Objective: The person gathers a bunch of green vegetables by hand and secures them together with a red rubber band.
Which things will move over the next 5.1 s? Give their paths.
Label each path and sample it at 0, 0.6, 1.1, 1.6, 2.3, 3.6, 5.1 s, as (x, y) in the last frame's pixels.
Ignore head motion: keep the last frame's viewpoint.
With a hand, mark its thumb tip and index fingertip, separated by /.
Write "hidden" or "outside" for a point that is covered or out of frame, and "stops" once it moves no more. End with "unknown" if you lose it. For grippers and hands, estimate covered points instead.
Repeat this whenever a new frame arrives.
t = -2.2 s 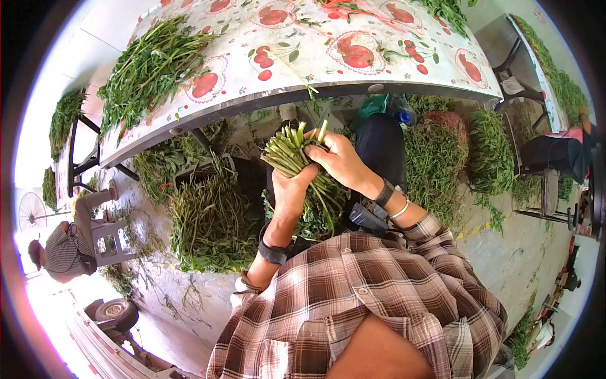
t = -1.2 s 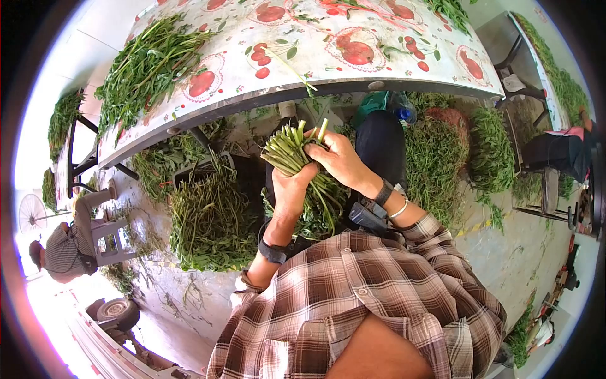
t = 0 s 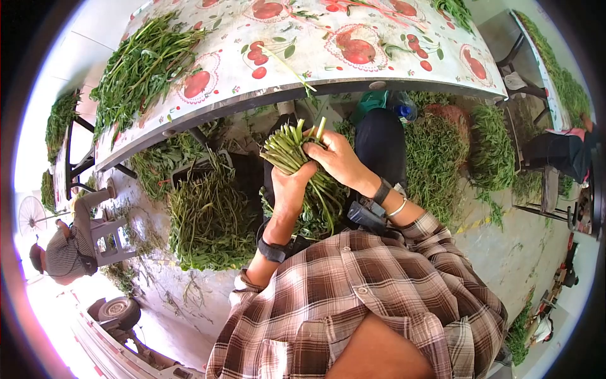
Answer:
left hand: (311, 165)/(308, 152) (309, 165)/(304, 148) (304, 167)/(302, 152) (311, 170)/(305, 153) (309, 169)/(303, 147) (319, 175)/(308, 145) (317, 173)/(306, 144)
right hand: (304, 146)/(300, 142) (306, 146)/(302, 140) (302, 152)/(296, 141) (303, 157)/(302, 145) (304, 153)/(296, 108) (305, 153)/(289, 129) (304, 154)/(289, 131)

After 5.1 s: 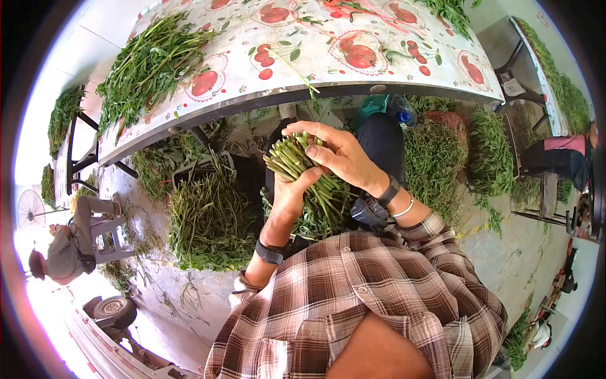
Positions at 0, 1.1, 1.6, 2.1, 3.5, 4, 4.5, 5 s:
bunch of green leafy stalks: (312, 184) (313, 183) (314, 181) (313, 181) (311, 183) (316, 190) (318, 196) (321, 192)
left hand: (318, 171)/(309, 144) (319, 170)/(311, 146) (321, 166)/(316, 149) (319, 165)/(314, 147) (321, 169)/(312, 144) (333, 186)/(327, 167) (340, 192)/(339, 182) (339, 182)/(339, 178)
right hand: (308, 151)/(293, 129) (307, 150)/(297, 132) (308, 147)/(299, 129) (306, 147)/(298, 129) (301, 153)/(292, 129) (300, 183)/(279, 149) (303, 176)/(294, 170) (306, 173)/(297, 162)

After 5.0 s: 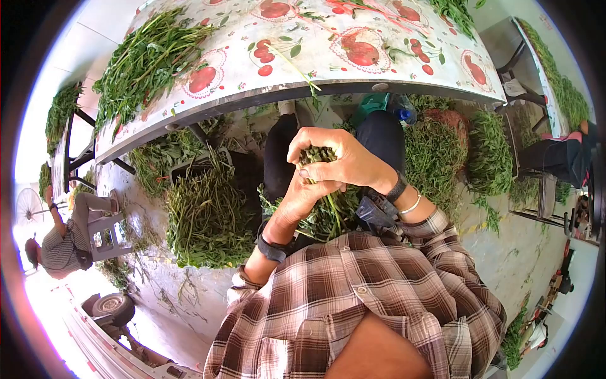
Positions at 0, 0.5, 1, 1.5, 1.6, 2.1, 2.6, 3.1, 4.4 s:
bunch of green leafy stalks: (321, 192) (320, 190) (319, 188) (317, 183) (317, 183) (320, 192) (311, 192) (295, 188) (284, 187)
single thin pale green stalk: (294, 66) (294, 66) (294, 66) (294, 66) (294, 66) (294, 66) (294, 66) (295, 70) (237, 34)
left hand: (340, 181)/(339, 177) (336, 177)/(338, 174) (332, 175)/(335, 164) (329, 169)/(330, 160) (330, 170)/(331, 159) (337, 176)/(337, 166) (335, 177)/(327, 151) (294, 177)/(295, 172) (283, 176)/(285, 173)
right hand: (306, 173)/(298, 162) (306, 171)/(298, 146) (303, 163)/(297, 147) (301, 157)/(295, 143) (301, 158)/(296, 144) (307, 164)/(296, 157) (299, 168)/(285, 148) (308, 120)/(305, 100) (330, 30)/(338, 26)

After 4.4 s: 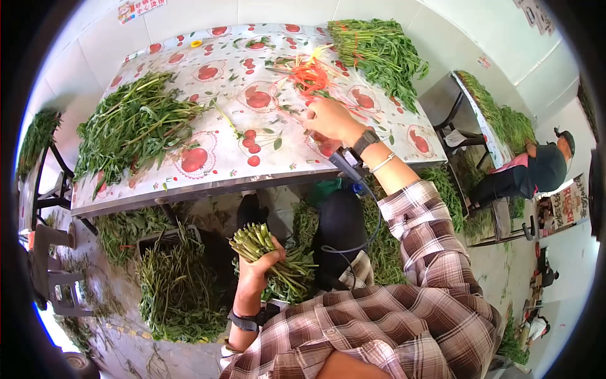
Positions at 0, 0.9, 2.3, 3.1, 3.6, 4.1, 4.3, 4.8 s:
bunch of green leafy stalks: (276, 262) (273, 266) (263, 276) (237, 280) (252, 292) (267, 280) (273, 277) (282, 286)
red rubber band: (301, 115) (300, 109) (276, 256) (271, 254) (276, 244) (235, 263) (243, 253) (275, 266)
left hand: (276, 253)/(275, 250) (273, 260)/(272, 253) (273, 273)/(259, 225) (247, 263)/(246, 252) (264, 280)/(263, 263) (277, 266)/(277, 261) (284, 261)/(285, 253) (319, 270)/(312, 262)
right hand: (305, 123)/(311, 119) (297, 119)/(304, 118) (289, 240)/(281, 236) (291, 256)/(289, 254) (289, 238)/(289, 237) (284, 257)/(279, 256) (301, 266)/(298, 264) (310, 283)/(311, 281)

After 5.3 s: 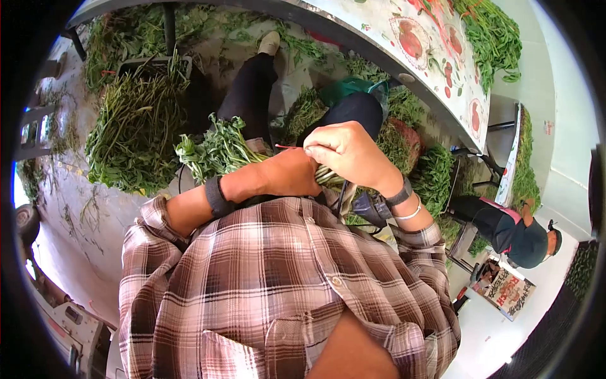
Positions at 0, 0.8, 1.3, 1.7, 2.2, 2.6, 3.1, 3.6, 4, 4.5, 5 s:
bunch of green leafy stalks: (260, 163) (257, 166) (261, 156) stops
red rubber band: (288, 147) (275, 147) (265, 124) (259, 115) (274, 115) (284, 121) (298, 130) (313, 138) (307, 130) (313, 132) (320, 133)
left hand: (315, 183)/(315, 175) (314, 194)/(306, 171) (310, 163)/(307, 144) (306, 140)/(298, 129) (309, 148)/(295, 130) (309, 153)/(299, 138) (307, 147)/(320, 130) (307, 134)/(305, 104) (305, 134)/(305, 120) (308, 142)/(320, 111) (312, 142)/(318, 122)
right hand: (312, 151)/(311, 150) (316, 147)/(314, 151) (327, 144)/(319, 143) (309, 154)/(305, 153) (309, 158)/(311, 160) (314, 152)/(318, 155) (316, 145)/(318, 142) (317, 145)/(318, 143) (316, 146)/(317, 142) (323, 150)/(318, 145) (326, 143)/(326, 139)

